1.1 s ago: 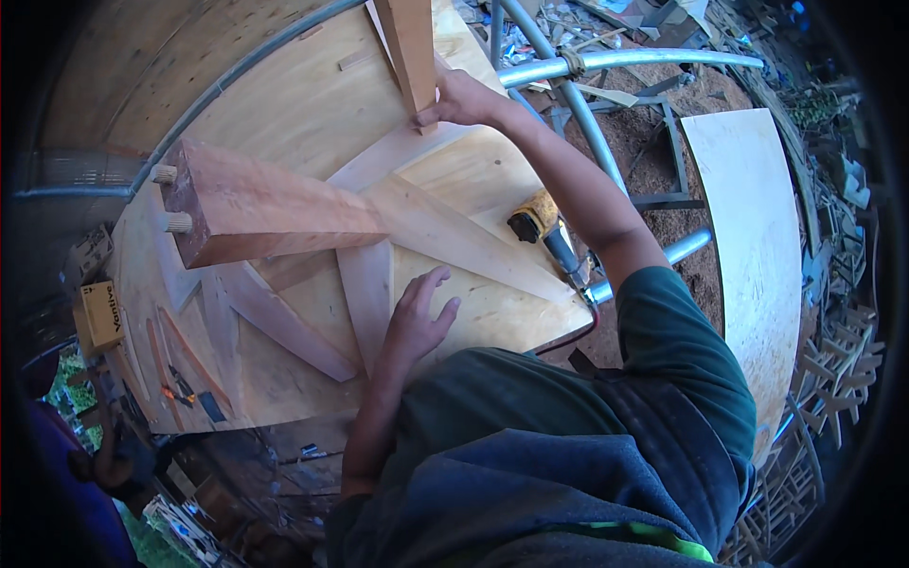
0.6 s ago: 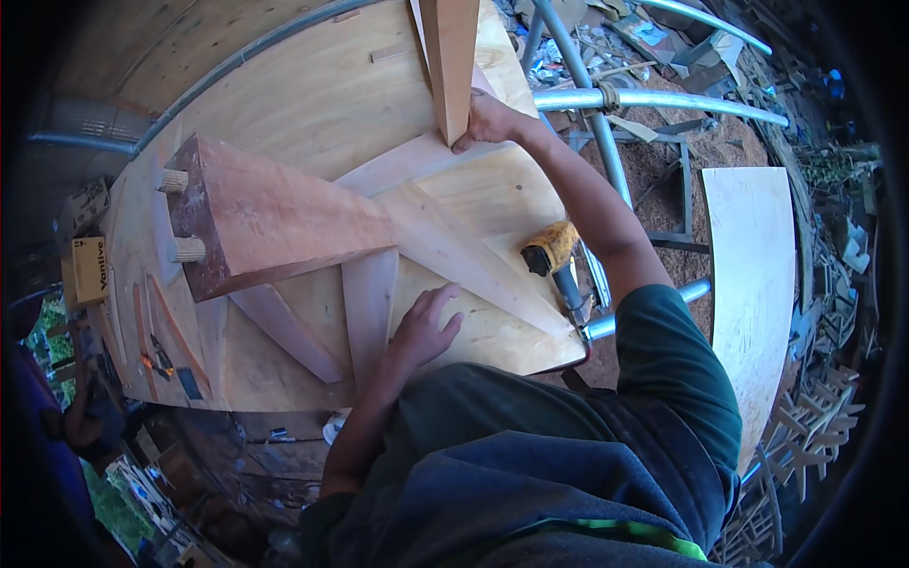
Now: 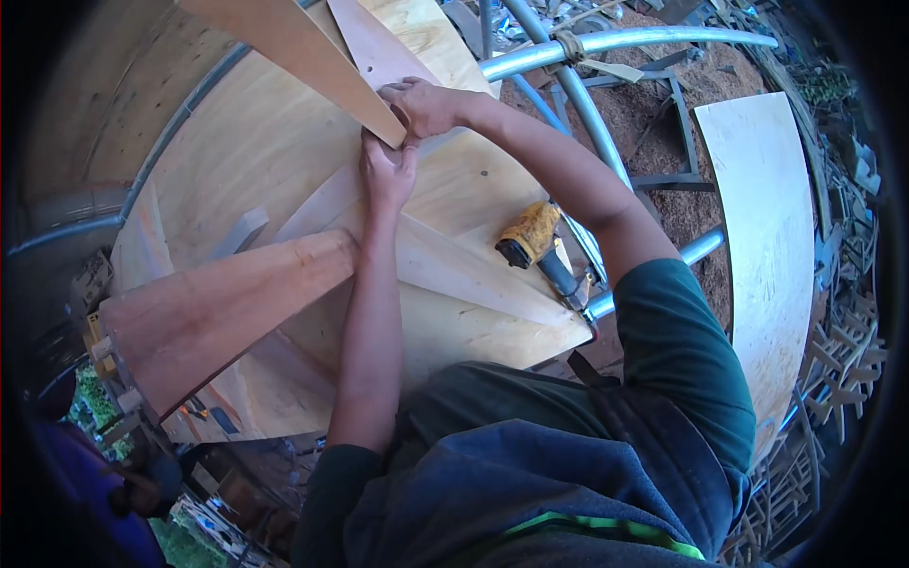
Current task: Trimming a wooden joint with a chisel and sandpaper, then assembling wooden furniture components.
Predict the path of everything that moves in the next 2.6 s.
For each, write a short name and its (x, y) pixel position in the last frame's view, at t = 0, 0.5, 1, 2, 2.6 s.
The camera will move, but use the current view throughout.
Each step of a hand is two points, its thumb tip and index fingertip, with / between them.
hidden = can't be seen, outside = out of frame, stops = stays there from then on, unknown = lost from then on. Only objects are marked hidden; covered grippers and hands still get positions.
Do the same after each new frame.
long tapered light-brown wooden leg: (305, 50) (234, 100) (245, 99) (259, 114) (368, 71)
left hand: (411, 145)/(374, 118) (401, 138)/(373, 126) (404, 138)/(372, 124) (409, 140)/(376, 130) (437, 183)/(386, 153)
right hand: (405, 144)/(372, 100) (409, 139)/(376, 87) (404, 142)/(376, 83) (399, 140)/(371, 89) (412, 146)/(383, 115)

